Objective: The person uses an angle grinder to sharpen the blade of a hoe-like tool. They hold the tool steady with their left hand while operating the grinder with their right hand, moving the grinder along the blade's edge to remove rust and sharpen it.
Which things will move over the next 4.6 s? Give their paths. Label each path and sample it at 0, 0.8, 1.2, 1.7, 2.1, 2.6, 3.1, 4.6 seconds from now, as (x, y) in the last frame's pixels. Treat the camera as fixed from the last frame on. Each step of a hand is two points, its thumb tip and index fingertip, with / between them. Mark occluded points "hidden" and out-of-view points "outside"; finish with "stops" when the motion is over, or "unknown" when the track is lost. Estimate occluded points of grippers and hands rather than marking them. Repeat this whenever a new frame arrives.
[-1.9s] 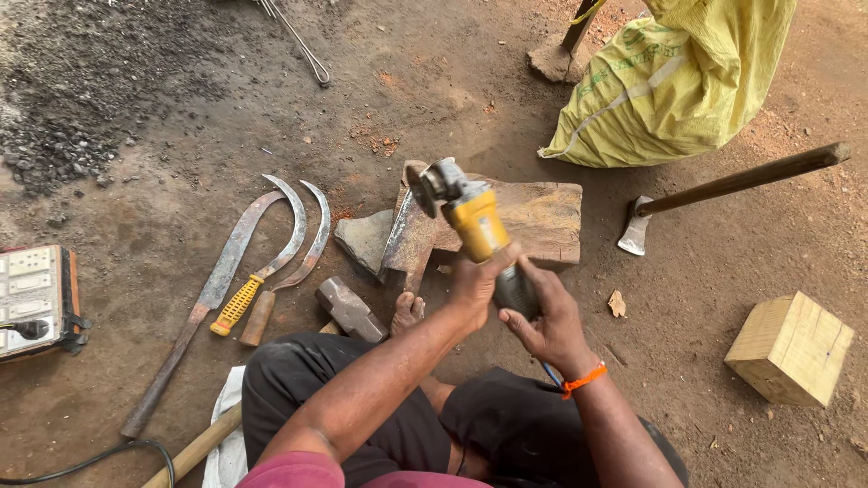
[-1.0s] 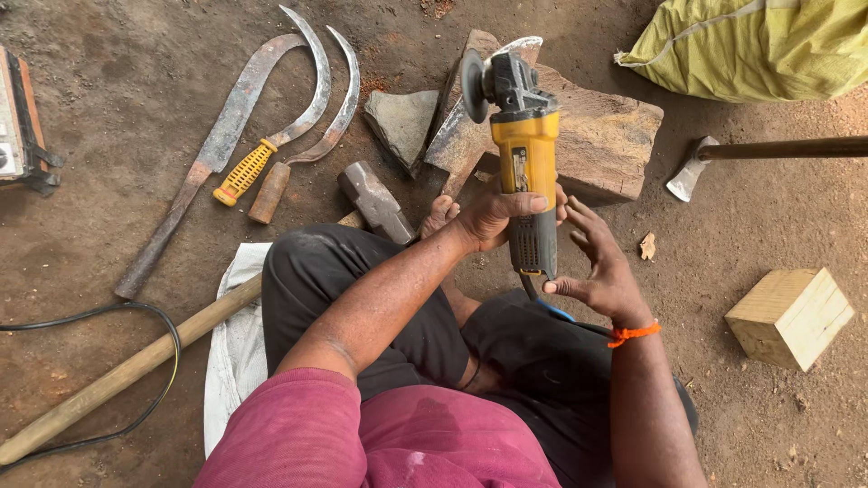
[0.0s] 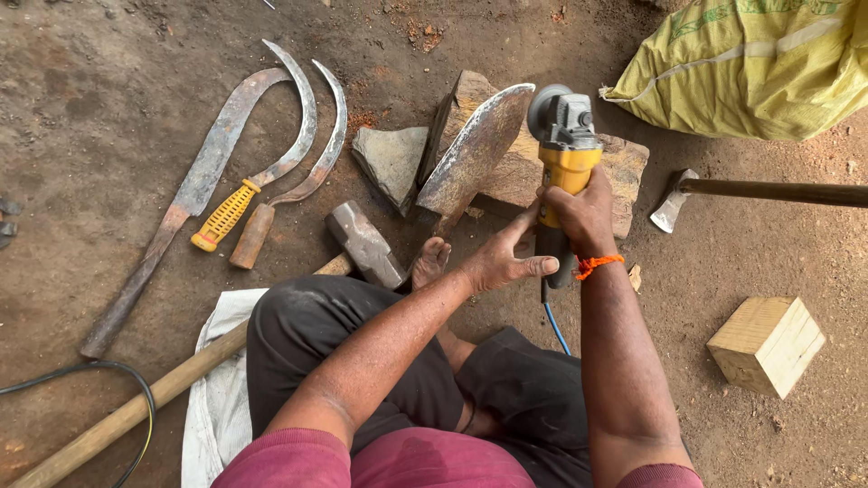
yellow angle grinder: (567, 171) (566, 157) (556, 156) (567, 146) (572, 152) (540, 153) (535, 150) (509, 175)
left hand: (553, 264)/(538, 195) (545, 254)/(535, 192) (547, 261)/(536, 194) (554, 266)/(541, 195) (558, 269)/(543, 196) (555, 263)/(535, 193) (549, 260)/(529, 193) (540, 268)/(521, 225)
right hand: (549, 191)/(565, 161) (536, 168)/(561, 143) (536, 173)/(566, 140) (543, 171)/(569, 145) (543, 170)/(567, 142) (528, 183)/(554, 146) (517, 182)/(544, 143) (492, 202)/(522, 162)

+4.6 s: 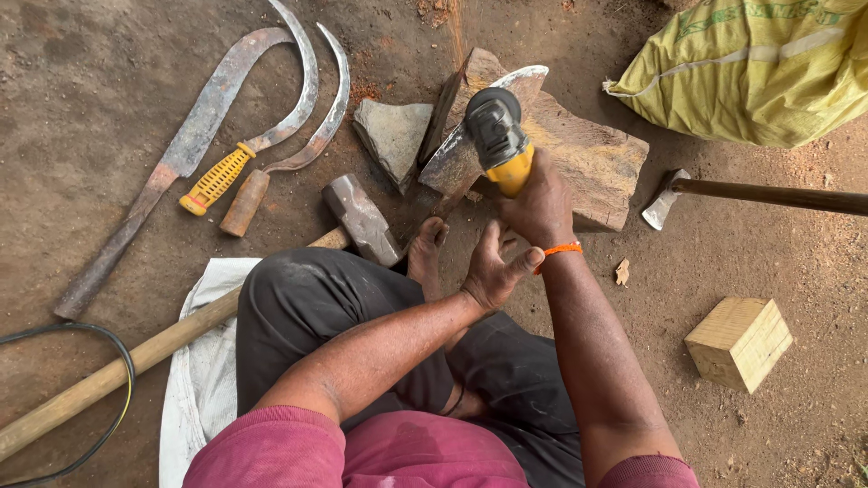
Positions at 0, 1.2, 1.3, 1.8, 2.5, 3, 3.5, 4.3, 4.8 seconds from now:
yellow angle grinder: (511, 169) (481, 198) (488, 190) (485, 198) (474, 210) (477, 204) (488, 180) (478, 204) (490, 190)
left hand: (535, 266)/(516, 222) (529, 252)/(508, 230) (528, 251)/(508, 231) (527, 253)/(507, 239) (523, 257)/(509, 234) (523, 253)/(511, 224) (524, 236)/(513, 216) (529, 257)/(525, 231) (528, 247)/(525, 215)
right hand: (491, 195)/(524, 157) (487, 224)/(503, 170) (487, 219)/(509, 174) (480, 226)/(499, 180) (481, 240)/(490, 190) (485, 232)/(493, 186) (489, 215)/(511, 179) (487, 234)/(497, 187) (497, 221)/(507, 177)

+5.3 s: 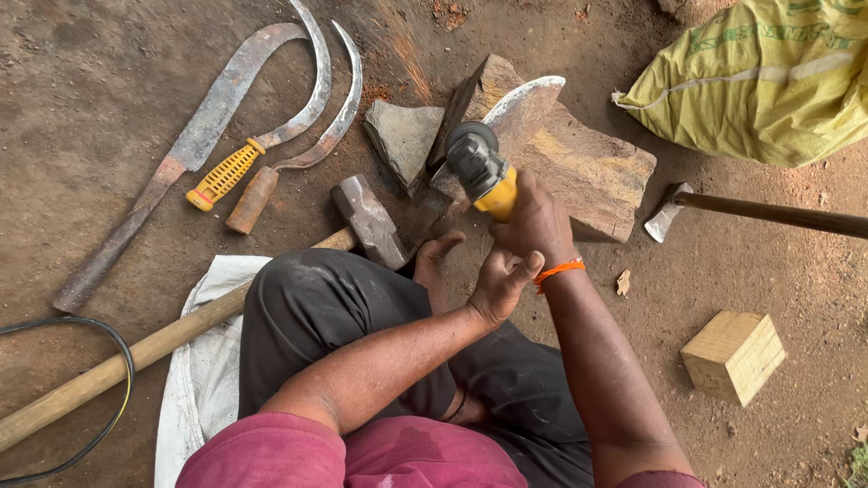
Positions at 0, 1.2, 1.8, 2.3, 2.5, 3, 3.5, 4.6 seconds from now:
yellow angle grinder: (498, 194) (492, 199) (511, 182) (525, 170) (487, 204) (550, 160) (567, 157) (694, 407)
left hand: (534, 256)/(534, 225) (536, 257)/(527, 234) (547, 264)/(549, 224) (545, 269)/(546, 219) (535, 301)/(528, 245) (557, 265)/(544, 202) (561, 278)/(548, 203) (426, 427)/(427, 363)
right hand: (500, 226)/(517, 182) (494, 227)/(511, 189) (505, 209)/(528, 175) (517, 196)/(543, 166) (490, 235)/(505, 183) (536, 193)/(562, 156) (544, 187)/(573, 147) (667, 410)/(710, 398)

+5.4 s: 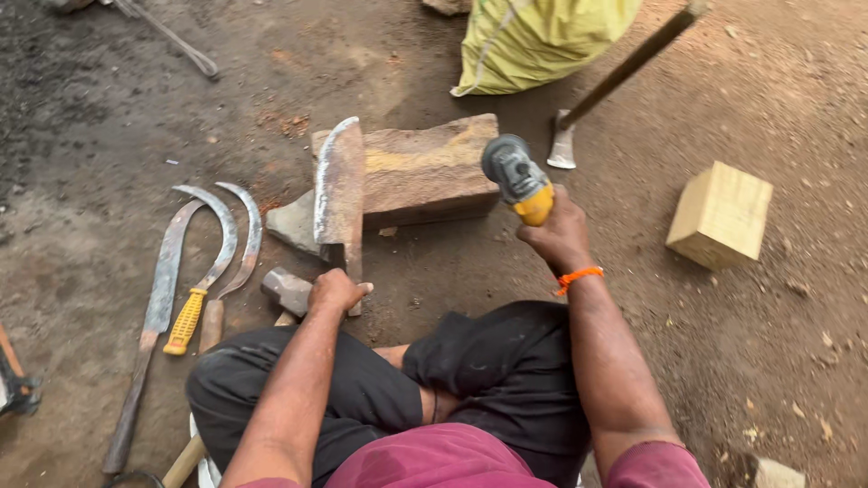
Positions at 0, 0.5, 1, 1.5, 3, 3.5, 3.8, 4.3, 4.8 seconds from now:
yellow angle grinder: (534, 205) (550, 210) (539, 203) (532, 204) (513, 207) (517, 203) (508, 211) (508, 198) (503, 199)
rusty broad cleaver blade: (340, 192) (356, 195) (385, 178) (381, 177) (411, 230) (418, 233) stops
left hand: (369, 289)/(345, 288) (363, 280)/(347, 272) (347, 258)/(336, 252) (352, 259)/(342, 254) (336, 267)/(331, 254) (331, 267)/(336, 254) (333, 267)/(336, 255) (338, 264)/(339, 256) (340, 264)/(341, 256)
right hand: (521, 227)/(542, 193) (529, 226)/(554, 192) (523, 224)/(542, 194) (517, 226)/(536, 191) (503, 232)/(514, 198) (507, 230)/(517, 201) (504, 236)/(514, 209) (505, 231)/(516, 207) (504, 226)/(508, 204)

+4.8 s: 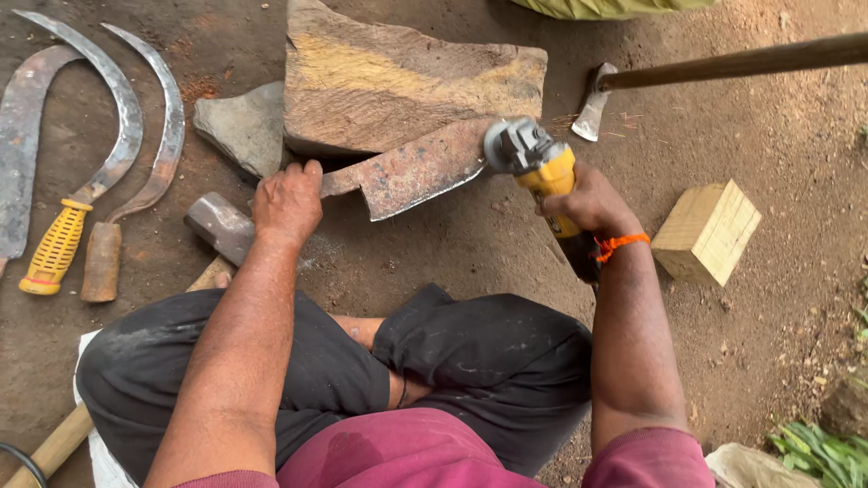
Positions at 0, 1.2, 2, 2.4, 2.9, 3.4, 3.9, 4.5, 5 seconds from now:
yellow angle grinder: (549, 175) (553, 155) (553, 165) (542, 151) (536, 174) (537, 149) (533, 178) (524, 184) (525, 180)
rusty broad cleaver blade: (414, 171) (410, 164) (413, 164) (401, 157) (404, 162) stops
right hand: (544, 212)/(549, 179) (540, 187)/(555, 150) (533, 187)/(549, 147) (534, 188)/(546, 150) (528, 197)/(539, 153) (528, 189)/(539, 148) (522, 200)/(536, 157) (516, 207)/(529, 162) (515, 211)/(531, 170)

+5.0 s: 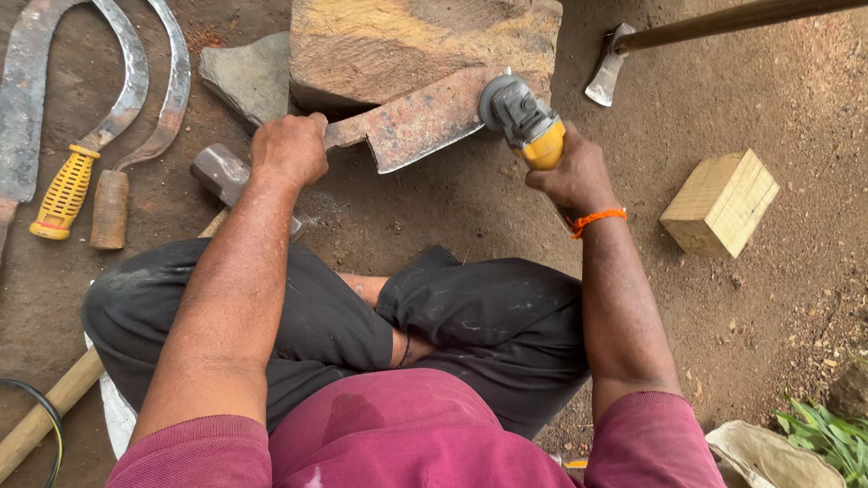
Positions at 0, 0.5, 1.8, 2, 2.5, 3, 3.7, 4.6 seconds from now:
yellow angle grinder: (542, 146) (541, 142) (548, 130) (548, 138) (567, 126) (535, 155) (536, 156) (545, 149)
left hand: (307, 156)/(316, 137) (308, 156)/(314, 138) (308, 154)/(316, 139) (308, 155)/(315, 138) (307, 155)/(314, 139) (311, 154)/(317, 137) (312, 157)/(314, 137) (345, 162)/(323, 141)
right hand: (530, 180)/(549, 137) (529, 181)/(550, 136) (535, 169)/(558, 122) (538, 168)/(558, 123) (545, 161)/(566, 119) (531, 187)/(549, 142) (525, 183)/(545, 142) (527, 179)/(552, 141)

